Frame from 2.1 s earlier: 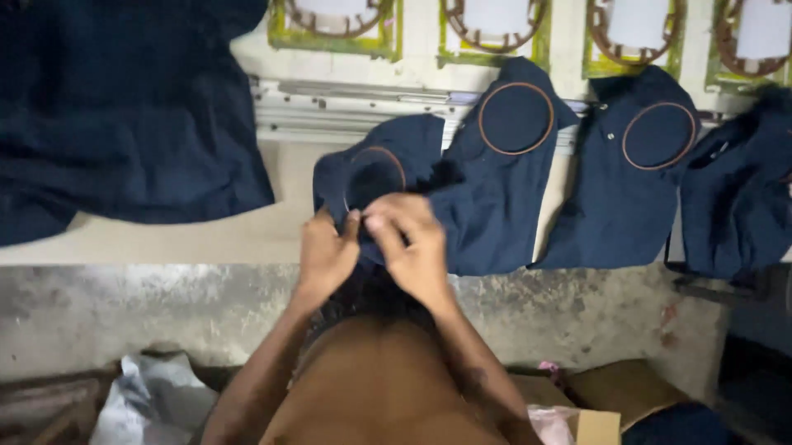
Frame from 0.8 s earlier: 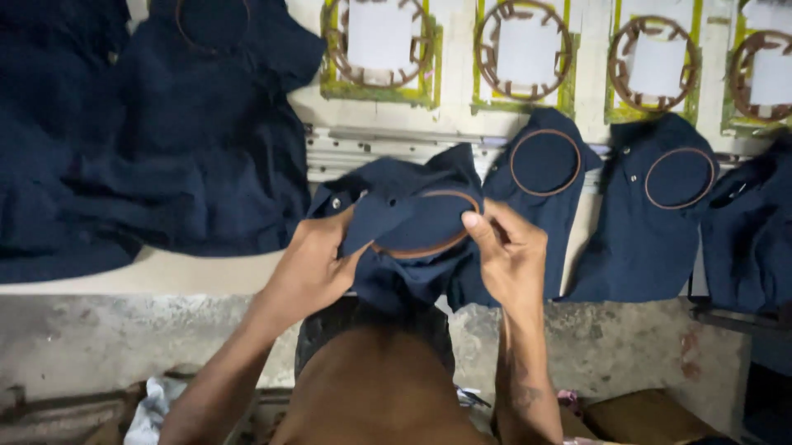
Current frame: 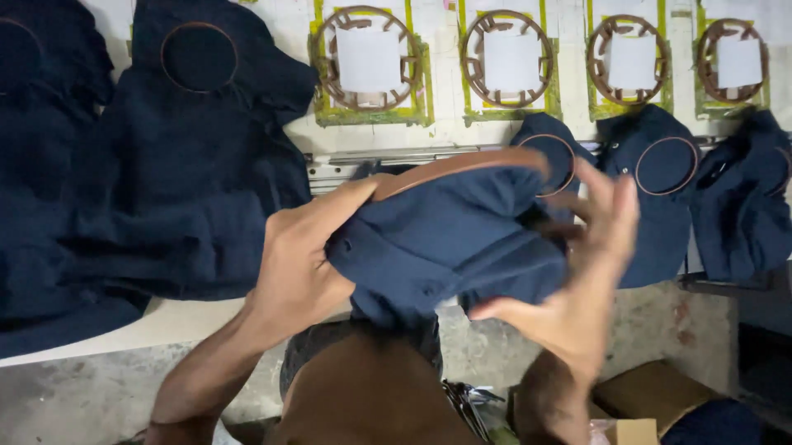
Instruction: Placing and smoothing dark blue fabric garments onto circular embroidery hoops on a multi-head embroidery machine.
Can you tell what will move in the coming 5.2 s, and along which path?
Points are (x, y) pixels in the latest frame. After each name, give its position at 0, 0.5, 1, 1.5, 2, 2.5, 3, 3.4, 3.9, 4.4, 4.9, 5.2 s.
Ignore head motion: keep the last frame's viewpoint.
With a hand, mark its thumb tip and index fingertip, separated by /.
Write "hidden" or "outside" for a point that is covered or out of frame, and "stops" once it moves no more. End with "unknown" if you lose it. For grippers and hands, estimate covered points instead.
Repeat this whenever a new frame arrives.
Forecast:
navy polo shirt with embroidery hoop: (439, 241) (399, 272) (401, 240) (374, 167) (368, 152) (364, 161) (369, 163) (367, 165) (375, 158) (371, 153) (377, 160) (382, 149)
left hand: (364, 227)/(394, 186) (336, 254)/(354, 234) (326, 260)/(342, 214) (324, 121)/(332, 88) (336, 49)/(325, 68) (337, 63)/(331, 72) (346, 80)/(336, 84) (344, 89)/(344, 81) (369, 155)/(352, 131) (377, 248)/(378, 248) (296, 207)/(291, 193) (241, 227)/(245, 181)
right hand: (471, 308)/(589, 185) (469, 293)/(466, 235) (486, 247)/(480, 216) (427, 130)/(421, 93) (408, 70)/(415, 39) (399, 82)/(403, 43) (404, 95)/(404, 49) (374, 102)/(406, 47) (442, 99)/(417, 90) (430, 208)/(441, 187) (446, 215)/(454, 173) (531, 165)/(548, 141)

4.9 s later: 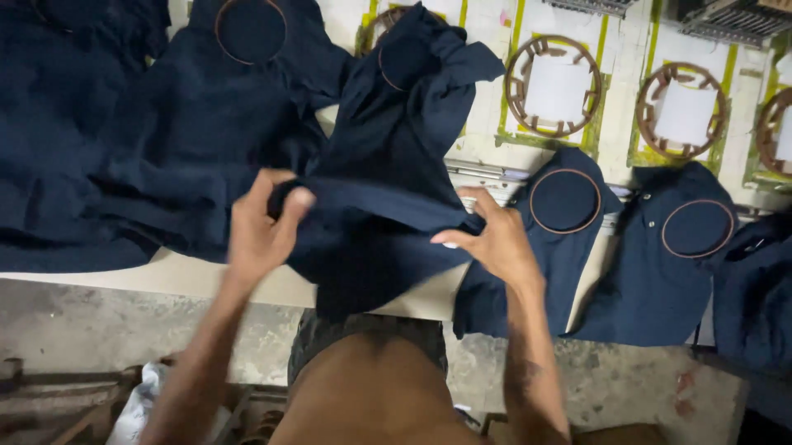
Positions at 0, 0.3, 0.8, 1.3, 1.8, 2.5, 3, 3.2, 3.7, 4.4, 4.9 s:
navy polo shirt with embroidery hoop: (390, 167) (395, 158) (385, 176) (401, 167) (384, 156) (384, 151) (403, 139) (400, 139) (401, 131) (396, 130) (403, 139)
left hand: (300, 197)/(298, 182) (244, 204)/(255, 162) (266, 260)/(282, 243) (387, 93)/(385, 59) (391, 76)/(378, 40) (381, 40)/(372, 6) (393, 27)/(388, 19) (398, 16)/(384, 3) (417, 6)/outside (417, 29)/(417, 21) (449, 62)/(424, 16)
right hand: (448, 235)/(464, 195) (543, 203)/(565, 183) (491, 271)/(484, 252) (443, 85)/(442, 70) outside/(396, 3) outside/(389, 3) (418, 42)/(435, 14) (447, 22)/(453, 16) (468, 31)/(471, 18) (449, 70)/(473, 51) (475, 70)/(493, 64)

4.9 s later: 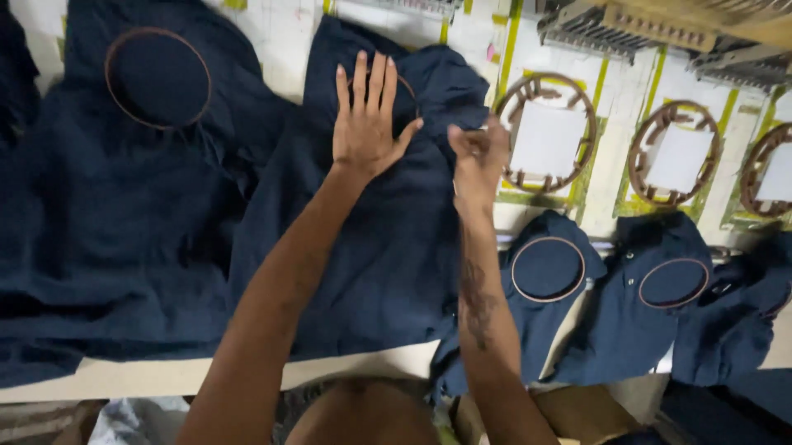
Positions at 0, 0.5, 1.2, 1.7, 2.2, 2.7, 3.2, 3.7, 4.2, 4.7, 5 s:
navy polo shirt with embroidery hoop: (371, 210) (375, 207) (374, 204) (374, 205) (366, 205) (355, 206) (373, 209) (359, 201) (357, 203) (365, 215) (351, 202)
left hand: (425, 117)/(392, 58) (430, 119)/(392, 56) (428, 119)/(392, 54) (427, 115)/(392, 50) (393, 75)/(374, 17) (364, 73)/(347, 16) (434, 96)/(449, 63) (447, 187)/(438, 135) (413, 243)/(426, 228) (459, 123)/(458, 88) (456, 180)/(466, 151)
right hand: (456, 128)/(477, 115) (445, 98)/(472, 68) (441, 46)/(445, 54) (443, 44)/(465, 67) (410, 92)/(430, 48) (425, 92)/(443, 53) (470, 120)/(480, 109) (482, 101)/(479, 109) (468, 109)/(479, 105) (475, 134)/(477, 132) (413, 102)/(430, 62)

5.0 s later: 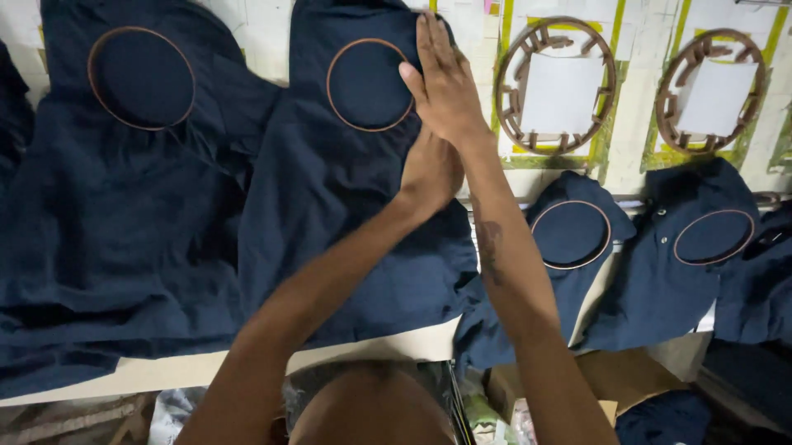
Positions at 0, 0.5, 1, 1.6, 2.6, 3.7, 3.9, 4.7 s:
navy polo shirt with embroidery hoop: (353, 185) (360, 203) (362, 197) (363, 203) (371, 196) (363, 204) (366, 201) (460, 294)
navy polo shirt with embroidery hoop: (557, 274) (557, 274) (557, 274) (557, 274) (557, 274) (557, 274) (557, 274) (751, 347)
left hand: (462, 150)/(470, 117) (383, 138)/(318, 60) (382, 155)/(310, 57) (379, 123)/(337, 54) (386, 42)/outside (424, 261)/(429, 235) (429, 254)/(428, 210) (679, 359)/(746, 334)
right hand: (405, 70)/(420, 22) (401, 79)/(421, 29) (387, 149)/(437, 55) (402, 108)/(411, 69) (398, 77)/(425, 23) (413, 137)/(439, 81) (482, 138)/(505, 98) outside

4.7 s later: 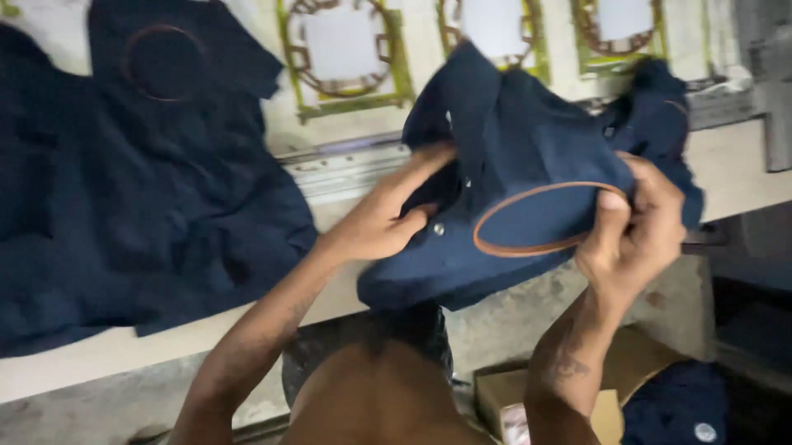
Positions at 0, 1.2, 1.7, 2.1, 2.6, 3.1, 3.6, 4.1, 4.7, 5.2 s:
navy polo shirt with embroidery hoop: (507, 192) (423, 237) (429, 240) (418, 251) (421, 246) (400, 236) (410, 227) (425, 218) (434, 264) (462, 274)
left hand: (431, 212)/(452, 157) (427, 237)/(425, 229) (436, 246)/(434, 245) (438, 249)/(433, 254) (469, 262)/(465, 257) (425, 249)/(411, 248) (404, 251)/(396, 226) (395, 233)/(388, 208) (435, 312)/(402, 323) (380, 305)/(414, 238)
right hand: (608, 196)/(624, 165) (438, 232)/(443, 240) (462, 223)/(458, 232) (449, 236)/(452, 242) (465, 208)/(469, 221) (422, 250)/(422, 252) (441, 215)/(438, 208) (452, 216)/(448, 208) (540, 262)/(529, 254) (562, 275)/(550, 252)

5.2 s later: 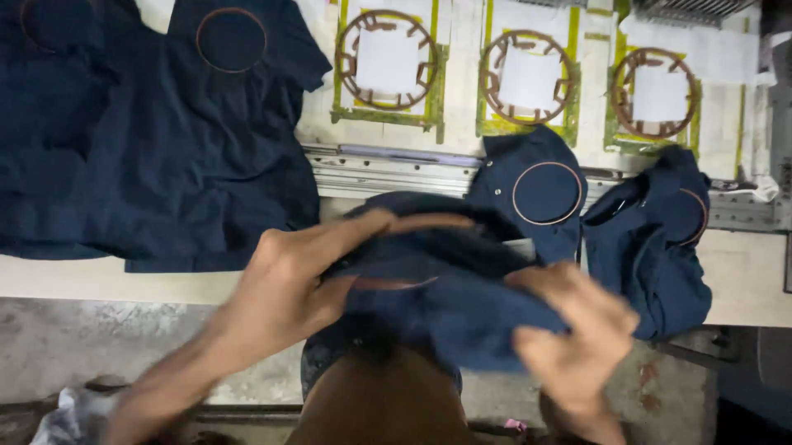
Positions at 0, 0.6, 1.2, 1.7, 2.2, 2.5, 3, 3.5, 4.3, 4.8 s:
navy polo shirt with embroidery hoop: (427, 284) (396, 216) (359, 160) (363, 161) (361, 165) (358, 167) (362, 186) (366, 144) (364, 142) (357, 142)
left hand: (335, 284)/(382, 225) (351, 220)/(355, 176) (338, 102)/(342, 79) (351, 61)/(351, 74) (359, 65)/(360, 55) (371, 95)/(363, 57) (366, 95)/(358, 52) (371, 242)/(369, 229) (345, 184)/(357, 193) (364, 232)/(353, 201)
right hand: (516, 301)/(514, 282) (475, 211)/(463, 192) (424, 121)/(431, 91) (416, 85)/(432, 65) (412, 99)/(421, 67) (403, 102)/(419, 69) (405, 100)/(412, 80) (479, 69)/(484, 65) (371, 227)/(428, 165) (394, 188)/(378, 166)

